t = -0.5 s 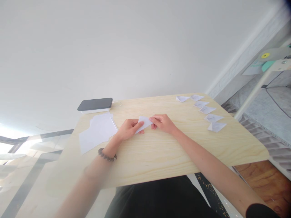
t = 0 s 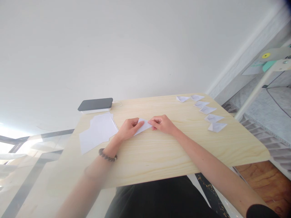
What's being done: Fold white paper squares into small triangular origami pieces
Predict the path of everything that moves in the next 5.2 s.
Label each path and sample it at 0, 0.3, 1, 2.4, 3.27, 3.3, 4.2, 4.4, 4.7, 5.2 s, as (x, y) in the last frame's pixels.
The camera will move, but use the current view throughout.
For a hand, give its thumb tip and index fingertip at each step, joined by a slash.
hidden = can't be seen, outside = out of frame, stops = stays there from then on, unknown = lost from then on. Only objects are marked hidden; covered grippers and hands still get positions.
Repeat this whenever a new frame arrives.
folded white origami paper: (144, 126) (142, 128) (145, 118) (145, 124) (145, 121) (145, 121) (146, 126) (144, 127) (143, 125) (142, 124)
left hand: (144, 123)/(144, 127) (143, 121)/(143, 123) (142, 121)/(144, 125) (141, 120)/(142, 119) (140, 119)/(141, 119) (140, 119)/(141, 119) (143, 119)/(147, 128) (144, 119)/(147, 126) (142, 119)/(144, 125) (140, 117)/(143, 122)
right hand: (150, 123)/(151, 128) (149, 124)/(151, 129) (153, 116)/(152, 121) (151, 120)/(151, 121) (150, 125)/(148, 124) (150, 125)/(148, 124) (148, 125)/(152, 129) (147, 126)/(151, 129) (149, 123)/(148, 122) (151, 122)/(148, 121)

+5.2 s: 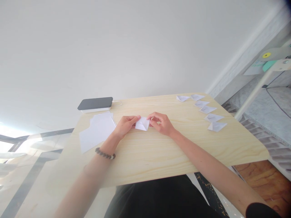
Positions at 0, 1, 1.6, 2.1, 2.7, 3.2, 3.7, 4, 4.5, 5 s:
left hand: (140, 117)/(143, 122) (142, 120)/(144, 121) (143, 121)/(145, 120) (142, 118)/(145, 121) (146, 125)/(146, 126) (142, 120)/(144, 123) (141, 119)/(143, 119) (142, 120)/(142, 114) (144, 122)/(144, 123) (142, 119)/(145, 120)
right hand: (151, 122)/(148, 121) (148, 123)/(151, 128) (151, 118)/(153, 124) (150, 118)/(152, 124) (149, 121)/(152, 127) (148, 124)/(150, 129) (148, 122)/(150, 129) (149, 121)/(152, 127) (148, 125)/(148, 129) (150, 120)/(150, 124)

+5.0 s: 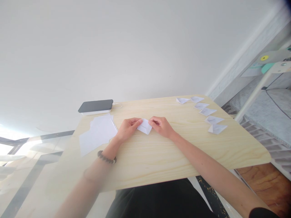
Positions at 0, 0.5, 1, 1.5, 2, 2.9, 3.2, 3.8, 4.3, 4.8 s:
folded white origami paper: (145, 127) (146, 126) (145, 132) (145, 133) (143, 126) (145, 125) stops
left hand: (142, 121)/(145, 122) (144, 127)/(146, 126) (143, 124)/(145, 128) (144, 125)/(144, 128) (142, 122)/(141, 119) (145, 130)/(143, 126) (144, 129)/(142, 127) (144, 128)/(140, 126) (144, 129)/(141, 125) (144, 128)/(143, 126)

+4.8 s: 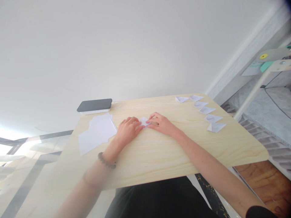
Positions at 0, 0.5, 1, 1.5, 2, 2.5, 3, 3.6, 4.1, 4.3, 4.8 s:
left hand: (143, 127)/(142, 125) (140, 124)/(141, 124) (142, 124)/(143, 123) (141, 121)/(142, 120) (143, 122)/(142, 122) (143, 121)/(141, 123) (142, 120)/(140, 121) (142, 121)/(141, 118) (144, 124)/(144, 122) stops
right hand: (150, 126)/(147, 124) (150, 122)/(149, 123) (150, 120)/(148, 122) (150, 120)/(149, 120) (151, 120)/(151, 122) (150, 120)/(150, 121) (150, 119)/(151, 121) (149, 120)/(152, 121) (148, 123)/(149, 122) (147, 125)/(150, 128) (148, 122)/(150, 128)

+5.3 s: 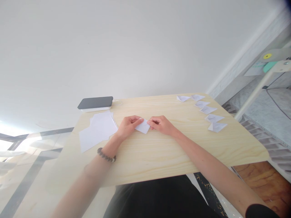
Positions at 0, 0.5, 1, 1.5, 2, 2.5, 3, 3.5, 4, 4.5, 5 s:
folded white origami paper: (143, 126) (142, 128) (143, 126) (146, 124) (147, 122) (145, 128) (145, 127) (146, 122) (145, 120) (141, 119) (142, 120)
left hand: (143, 120)/(145, 122) (143, 120)/(143, 127) (146, 125)/(147, 124) (145, 124)/(148, 123) (144, 123)/(148, 122) (144, 122)/(146, 124) (143, 120)/(146, 122) (143, 119)/(146, 119) (143, 119)/(146, 121) (142, 119)/(141, 116) (144, 121)/(142, 116)
right hand: (149, 123)/(151, 128) (148, 127)/(151, 130) (149, 125)/(150, 129) (151, 121)/(153, 126) (151, 119)/(154, 125) (149, 125)/(152, 130) (150, 123)/(152, 128) (151, 119)/(153, 125) (151, 117)/(153, 125) (150, 124)/(149, 129) (149, 123)/(150, 130)

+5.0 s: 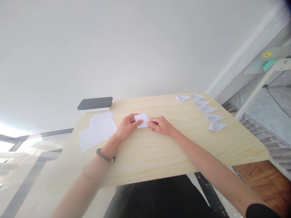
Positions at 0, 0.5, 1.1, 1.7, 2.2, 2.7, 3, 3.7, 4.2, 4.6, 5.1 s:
left hand: (143, 122)/(142, 117) (143, 122)/(145, 120) (143, 121)/(144, 120) (143, 121)/(145, 121) (143, 122)/(145, 124) (142, 120)/(144, 123) (144, 122)/(146, 123) (142, 119)/(143, 121) (140, 119)/(140, 117) (139, 124)/(141, 123) (140, 124)/(143, 123)
right hand: (149, 123)/(150, 130) (149, 121)/(152, 126) (150, 124)/(151, 128) (149, 126)/(149, 130) (148, 127)/(150, 131) (150, 122)/(155, 128) (152, 117)/(154, 123) (153, 116)/(153, 124) (152, 117)/(150, 116) (149, 124)/(148, 123) (150, 121)/(150, 124)

